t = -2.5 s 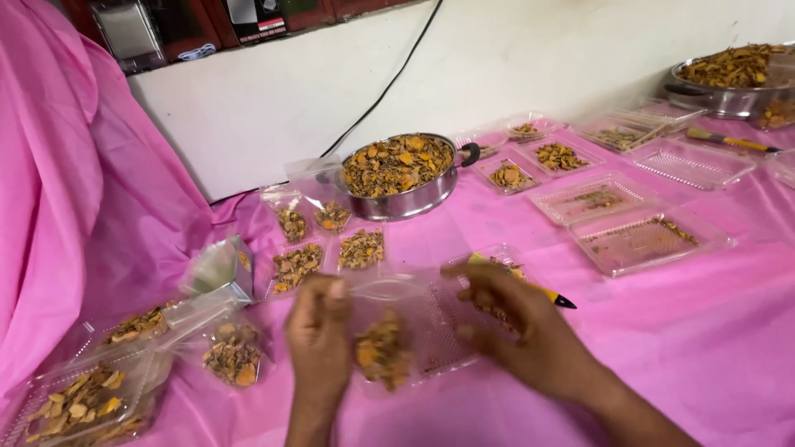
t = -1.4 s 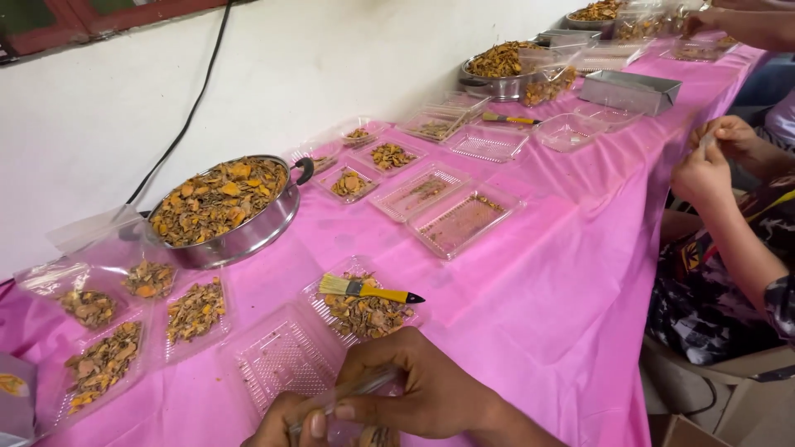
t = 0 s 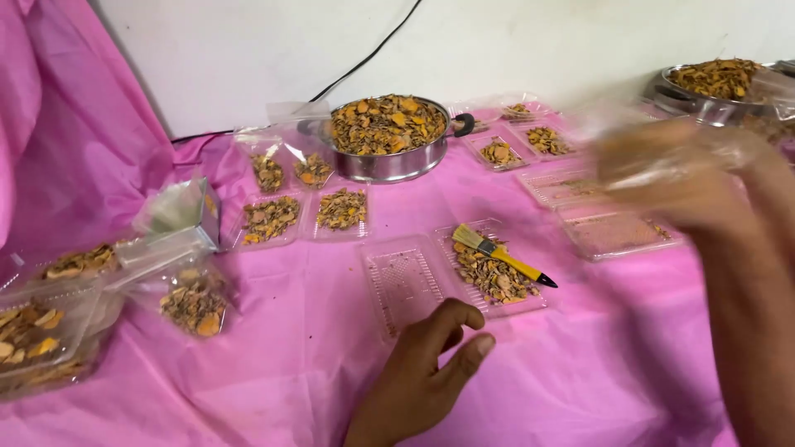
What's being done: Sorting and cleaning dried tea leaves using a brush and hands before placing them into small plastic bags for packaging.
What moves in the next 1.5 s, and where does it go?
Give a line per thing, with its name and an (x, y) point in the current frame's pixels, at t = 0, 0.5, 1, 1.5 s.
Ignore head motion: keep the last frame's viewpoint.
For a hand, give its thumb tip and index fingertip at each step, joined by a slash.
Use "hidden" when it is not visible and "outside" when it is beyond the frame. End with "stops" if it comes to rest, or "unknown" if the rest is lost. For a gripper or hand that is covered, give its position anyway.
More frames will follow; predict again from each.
small zip bag of dried leaves: (646, 155) (508, 349) (159, 397) (138, 341)
left hand: (487, 343)/(481, 338) (538, 427)/(455, 318) (223, 396)/(187, 380) (199, 358)/(131, 374)
right hand: (674, 165)/(686, 187) (511, 365)/(528, 386) outside (642, 191)/(633, 187)

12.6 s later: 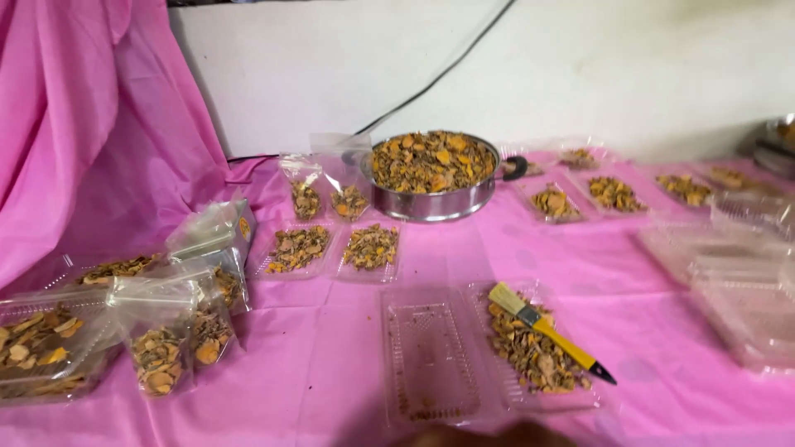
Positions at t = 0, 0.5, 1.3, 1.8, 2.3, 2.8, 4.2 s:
yellow-handled brush: (550, 332) (550, 332) (550, 332) (513, 352) (557, 322) (595, 319) (666, 341)
open clear clamshell tray with dried leaves: (484, 350) (484, 350) (482, 356) (424, 357) (415, 354) (435, 350) (435, 350)

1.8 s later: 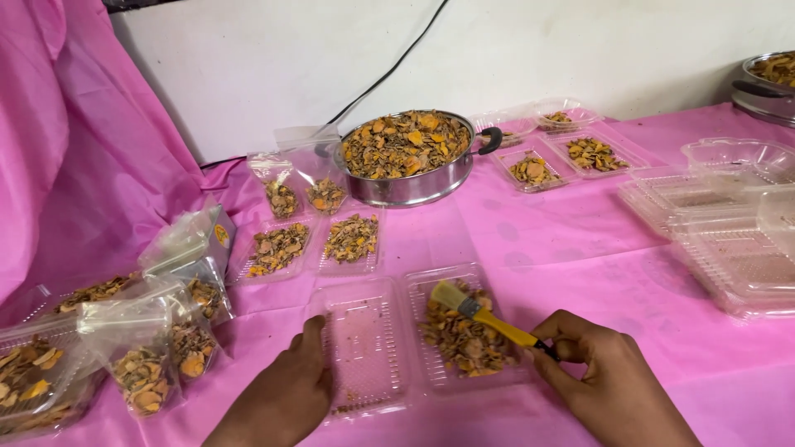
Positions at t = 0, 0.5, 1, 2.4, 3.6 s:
yellow-handled brush: (494, 323) (529, 290) (565, 282) (634, 295) (482, 289)
left hand: (327, 372)/(330, 338) (431, 351)/(412, 322) (465, 404)/(449, 396) (486, 346)/(484, 353) (436, 315)/(436, 328)
right hand: (526, 357)/(526, 363) (565, 295)/(574, 290) (603, 317)/(587, 288) (651, 289)/(662, 292) (481, 311)/(465, 297)

